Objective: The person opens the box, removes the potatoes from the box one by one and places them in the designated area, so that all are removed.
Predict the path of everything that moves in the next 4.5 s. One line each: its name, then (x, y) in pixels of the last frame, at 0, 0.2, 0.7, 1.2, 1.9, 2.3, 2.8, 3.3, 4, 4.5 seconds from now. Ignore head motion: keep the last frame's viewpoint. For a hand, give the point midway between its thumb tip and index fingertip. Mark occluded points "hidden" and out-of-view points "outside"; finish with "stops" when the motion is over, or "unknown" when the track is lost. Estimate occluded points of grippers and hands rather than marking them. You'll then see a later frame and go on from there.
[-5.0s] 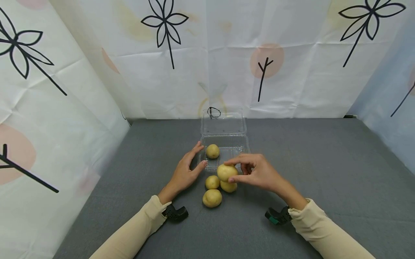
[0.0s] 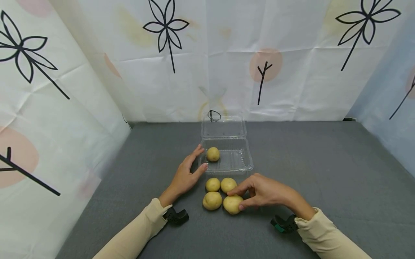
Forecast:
right hand: (232, 203) (231, 202) (235, 198) (235, 185) (230, 160) (226, 156) (221, 155) (218, 154) (215, 153) (211, 153)

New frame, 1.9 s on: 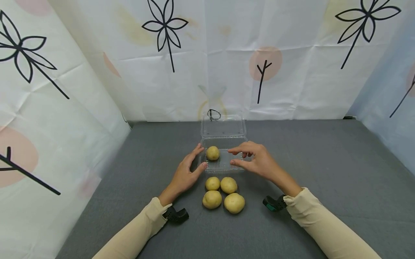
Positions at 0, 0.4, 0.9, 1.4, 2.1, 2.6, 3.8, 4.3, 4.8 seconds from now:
right hand: (229, 159) (225, 155) (221, 154) (217, 153) (214, 152) (211, 152) stops

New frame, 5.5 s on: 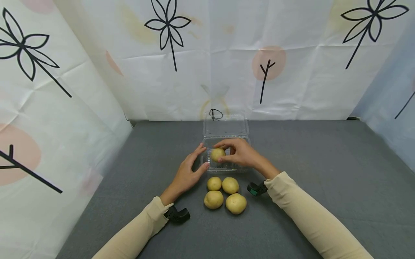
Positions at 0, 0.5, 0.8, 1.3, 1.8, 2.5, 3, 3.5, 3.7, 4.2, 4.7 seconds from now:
round yellow potato: (218, 155) (221, 155) (224, 155) (228, 156) (229, 158) (233, 164) (239, 167) (244, 173) (245, 175) (248, 185) (248, 187)
right hand: (215, 155) (219, 154) (222, 155) (226, 156) (227, 158) (232, 163) (239, 167) (244, 173) (245, 176) (248, 185) (247, 187)

